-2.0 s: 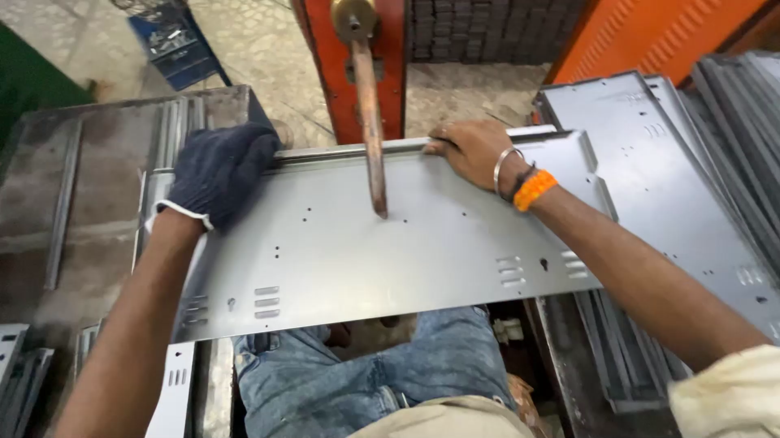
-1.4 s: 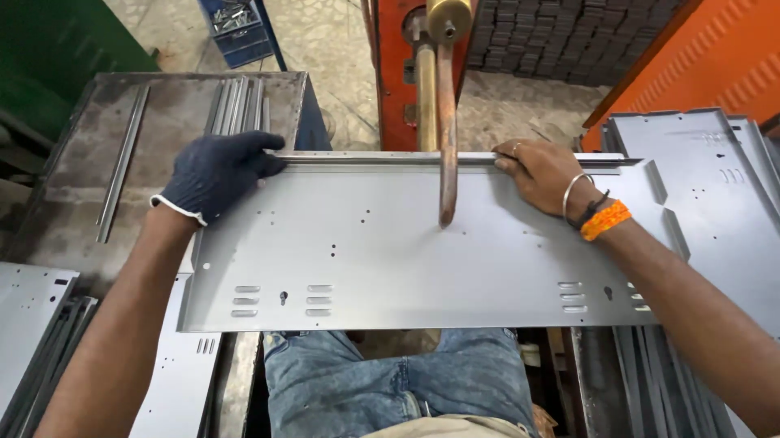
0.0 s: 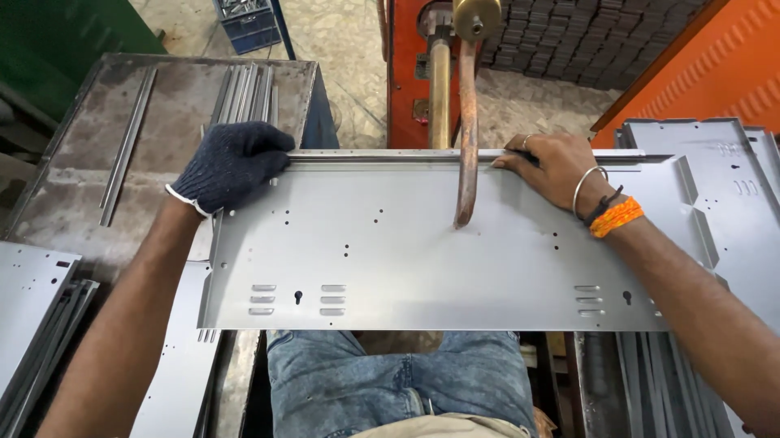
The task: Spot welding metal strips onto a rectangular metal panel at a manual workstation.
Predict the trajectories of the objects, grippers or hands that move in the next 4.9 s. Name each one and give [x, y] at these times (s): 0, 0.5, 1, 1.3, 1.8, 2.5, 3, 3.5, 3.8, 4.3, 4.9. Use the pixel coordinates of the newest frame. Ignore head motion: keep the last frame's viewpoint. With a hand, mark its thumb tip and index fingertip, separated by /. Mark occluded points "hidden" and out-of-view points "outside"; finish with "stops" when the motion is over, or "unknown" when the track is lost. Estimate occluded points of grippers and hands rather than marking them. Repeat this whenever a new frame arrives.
grey sheet metal panel with vents: [448, 241] [445, 242] [464, 301] [466, 301] [479, 299] [472, 304] [481, 306] [552, 322] [565, 319] [621, 316] [635, 326]
long shiny metal guide bar: [453, 155] [459, 155] [481, 204] [484, 206] [495, 208] [489, 210] [497, 213] [564, 228] [581, 226] [627, 225] [646, 234]
thin grey metal strip: [453, 165] [458, 164] [479, 211] [483, 213] [494, 215] [487, 217] [496, 221] [563, 235] [579, 233] [625, 236] [644, 242]
left hand: [284, 160]/[288, 149] [295, 161]/[292, 147] [314, 212]/[305, 201] [315, 213]/[305, 203] [324, 206]/[309, 198] [324, 200]/[308, 200] [327, 201]/[319, 196] [395, 211]/[384, 212] [407, 215]/[396, 213] [451, 184]/[439, 139] [444, 220]/[450, 191]
right hand: [501, 160]/[509, 154] [498, 162]/[515, 160] [523, 214]/[547, 209] [527, 214]/[551, 215] [528, 215]/[552, 216] [524, 217]/[541, 217] [527, 223]/[552, 223] [593, 232]/[608, 230] [604, 230]/[622, 235] [643, 231]/[667, 239] [661, 244]/[690, 249]

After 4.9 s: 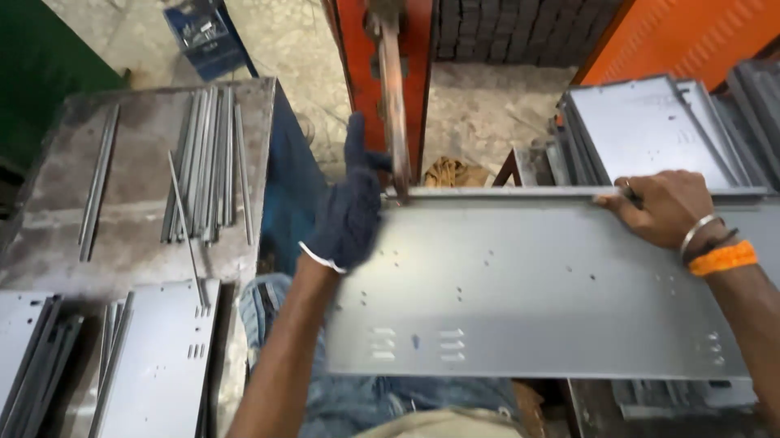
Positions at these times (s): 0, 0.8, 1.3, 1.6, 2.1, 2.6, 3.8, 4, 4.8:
grey sheet metal panel with vents: [575, 282] [353, 299] [312, 296] [301, 292] [302, 296] [240, 296] [194, 327] [260, 350] [314, 372]
long shiny metal guide bar: [573, 192] [365, 200] [336, 202] [323, 198] [327, 206] [273, 196] [235, 228] [275, 258] [333, 277]
thin grey metal strip: [573, 201] [363, 210] [335, 210] [316, 206] [316, 214] [260, 206] [220, 237] [267, 269] [330, 289]
left hand: [377, 206]/[377, 178] [218, 213]/[206, 207] [344, 217]/[339, 194] [353, 206]/[343, 204] [354, 211]/[343, 209] [300, 210]/[289, 211] [262, 236]/[249, 237] [302, 261]/[286, 260] [358, 299]/[344, 274]
right hand: [600, 202]/[630, 203] [467, 206]/[484, 211] [437, 202]/[452, 208] [425, 200]/[443, 204] [426, 205]/[440, 201] [434, 192]/[447, 193] [438, 195]/[436, 193] [468, 217]/[466, 211] [404, 284]/[419, 258]

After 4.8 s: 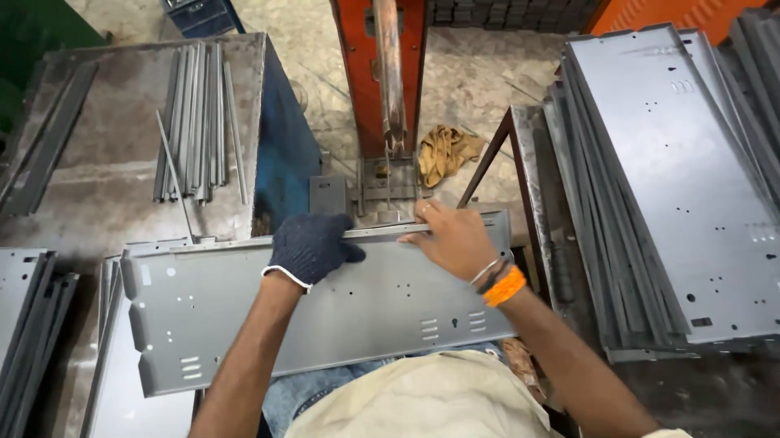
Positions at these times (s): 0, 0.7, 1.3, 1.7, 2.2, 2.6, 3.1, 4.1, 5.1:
grey sheet metal panel with vents: [329, 304] [224, 327] [133, 380] [145, 302] stops
grey sheet metal panel with vents: [676, 176] [676, 176] [676, 176] [676, 176] [676, 176] [676, 176] [651, 148] [625, 155] [493, 159]
long shiny metal guide bar: [335, 235] [407, 251] [320, 260] [330, 257] [522, 239] [664, 248] [598, 193] [635, 196] [564, 179]
thin grey metal strip: [335, 241] [143, 351] [65, 390] [77, 365] hidden hidden hidden hidden hidden
left hand: [362, 256]/[346, 233] [173, 305]/[177, 306] [75, 397]/[71, 402] [203, 274]/[211, 262] [461, 240]/[472, 244] [531, 240]/[537, 246] [590, 216]/[599, 224] [592, 204]/[613, 209] [421, 223]/[424, 193]
right hand: [408, 240]/[422, 215] [452, 274]/[462, 275] [359, 269]/[373, 267] [368, 266]/[378, 262] [515, 251]/[535, 256] [639, 229]/[643, 225] [591, 198]/[602, 191] [625, 208]/[636, 185] [553, 196]/[546, 173]

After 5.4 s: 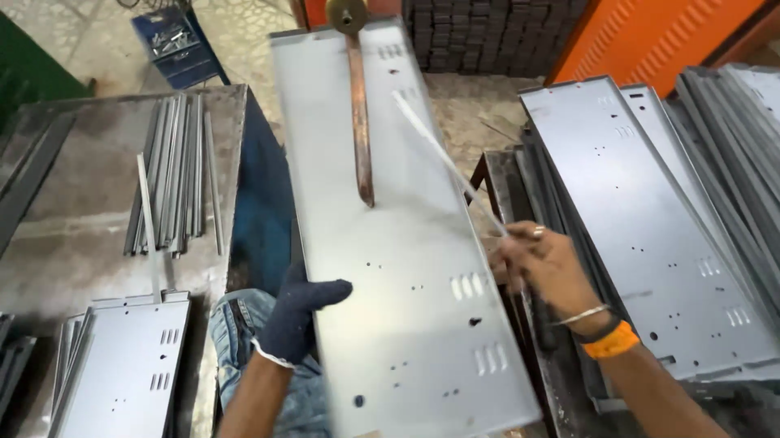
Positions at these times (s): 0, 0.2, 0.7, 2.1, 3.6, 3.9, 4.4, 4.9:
grey sheet metal panel with vents: [396, 237] [348, 242] [373, 211] [376, 217] [360, 228] [374, 219] [366, 224] [339, 222]
long shiny metal guide bar: [506, 231] [558, 213] [382, 168] [422, 155] [369, 140] [374, 138] [369, 146] [354, 145]
thin grey metal strip: hidden hidden hidden hidden [261, 215] [369, 150] [370, 155] [353, 154]
left hand: [343, 287]/[347, 253] [292, 248]/[294, 228] [244, 244]/[220, 149] [214, 241]/[203, 239] [68, 238]/[79, 225] [210, 175]/[211, 143] [223, 170]/[210, 167] [176, 162]/[187, 139]
right hand: [504, 245]/[496, 237] [558, 219]/[554, 209] [390, 173]/[407, 156] [432, 160]/[444, 158] [396, 142]/[405, 133] [400, 139]/[401, 137] [403, 154]/[404, 142] [410, 147]/[413, 142]

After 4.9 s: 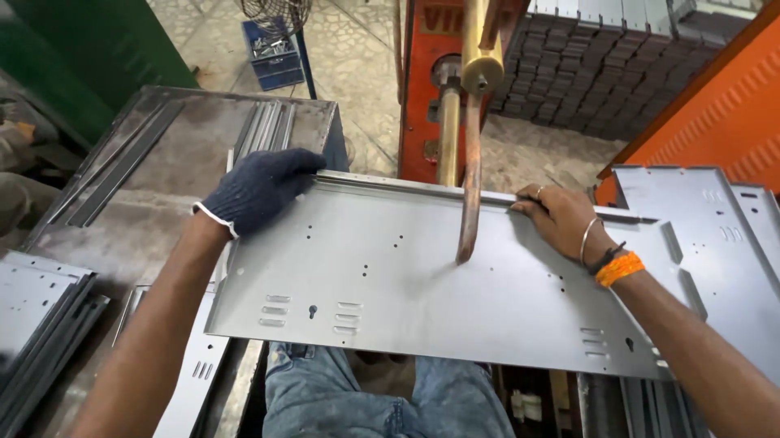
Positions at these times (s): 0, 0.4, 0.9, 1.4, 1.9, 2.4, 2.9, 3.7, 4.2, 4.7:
grey sheet metal panel with vents: [445, 270] [446, 272] [453, 275] [444, 274] [456, 342] [463, 346] [538, 368] [622, 376] [529, 352] [394, 333]
long shiny metal guide bar: [469, 195] [464, 192] [474, 195] [467, 196] [475, 248] [482, 253] [561, 273] [633, 278] [549, 258] [422, 245]
thin grey metal strip: [467, 203] [462, 200] [471, 204] [466, 203] [473, 256] [481, 260] [559, 281] [631, 287] [547, 265] [420, 254]
left hand: [307, 179]/[321, 159] [302, 172]/[313, 137] [323, 189]/[332, 165] [317, 190]/[319, 177] [319, 237]/[317, 225] [318, 242]/[312, 232] [388, 258]/[380, 253] [435, 230]/[428, 180] [384, 245]/[381, 227] [289, 240]/[286, 210]
right hand: [520, 206]/[521, 199] [517, 200]/[518, 192] [517, 202]/[517, 194] [517, 201]/[536, 205] [534, 258]/[549, 260] [536, 268]/[556, 276] [608, 288]/[622, 281] [660, 287]/[687, 282] [580, 272]/[615, 275] [518, 259]/[535, 261]

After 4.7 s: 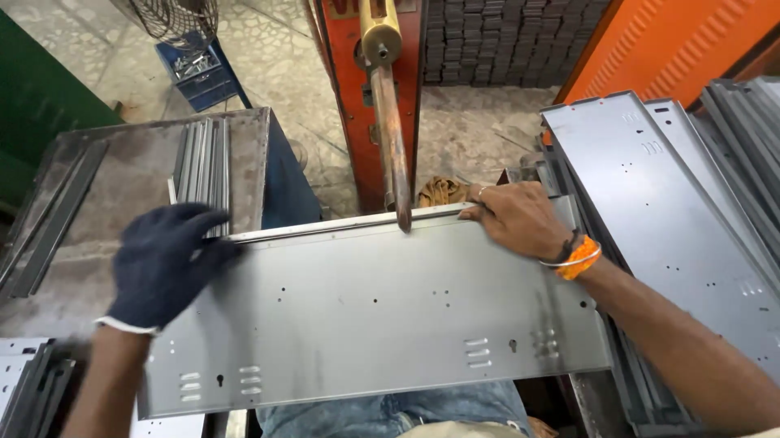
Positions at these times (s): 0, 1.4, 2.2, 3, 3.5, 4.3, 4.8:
grey sheet metal panel with vents: [366, 310] [245, 341] [254, 349] [263, 353] [252, 343] [341, 378] [347, 376]
long shiny metal guide bar: [372, 220] [258, 245] [258, 256] [273, 257] [255, 254] [352, 300] [365, 305]
thin grey metal strip: [372, 229] [258, 253] [258, 264] [272, 264] [255, 260] [351, 306] [358, 312]
left hand: [237, 249]/[227, 220] [296, 248]/[276, 254] [294, 258]/[276, 261] [301, 260]/[285, 259] [287, 260]/[270, 261] [388, 308]/[369, 300] [387, 317]/[372, 300]
right hand: [465, 209]/[483, 207] [434, 228]/[425, 213] [441, 227]/[425, 214] [456, 235]/[434, 220] [453, 229]/[445, 222] [441, 329]/[443, 285] [449, 311]/[465, 296]

